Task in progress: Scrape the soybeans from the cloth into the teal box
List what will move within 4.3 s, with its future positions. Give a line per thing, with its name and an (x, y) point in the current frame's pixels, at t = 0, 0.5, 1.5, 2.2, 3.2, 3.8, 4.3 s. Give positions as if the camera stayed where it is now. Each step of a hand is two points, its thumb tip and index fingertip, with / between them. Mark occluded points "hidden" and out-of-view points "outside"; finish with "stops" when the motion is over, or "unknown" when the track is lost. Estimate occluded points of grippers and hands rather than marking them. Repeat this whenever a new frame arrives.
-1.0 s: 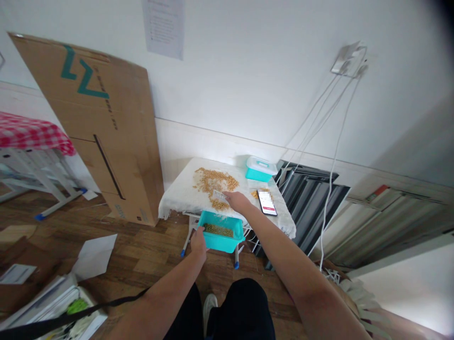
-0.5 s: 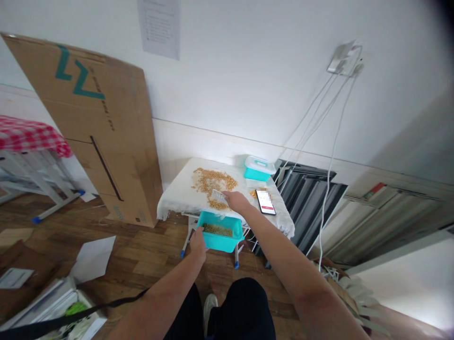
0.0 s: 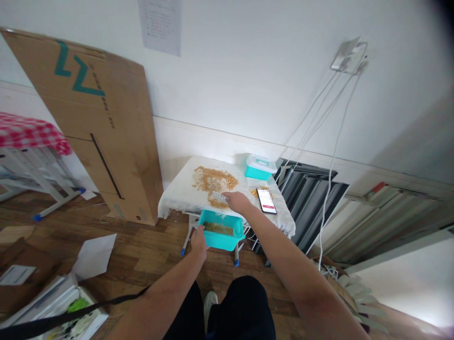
clear plastic scraper: (217, 196) (219, 198) (196, 177) (215, 198) (221, 205) (237, 193) (228, 200)
right hand: (228, 199)/(221, 195) (229, 200)/(224, 197) (206, 184)/(199, 182) (221, 196)/(212, 197) (233, 202)/(224, 199) (247, 199)/(244, 195) (236, 203)/(234, 201)

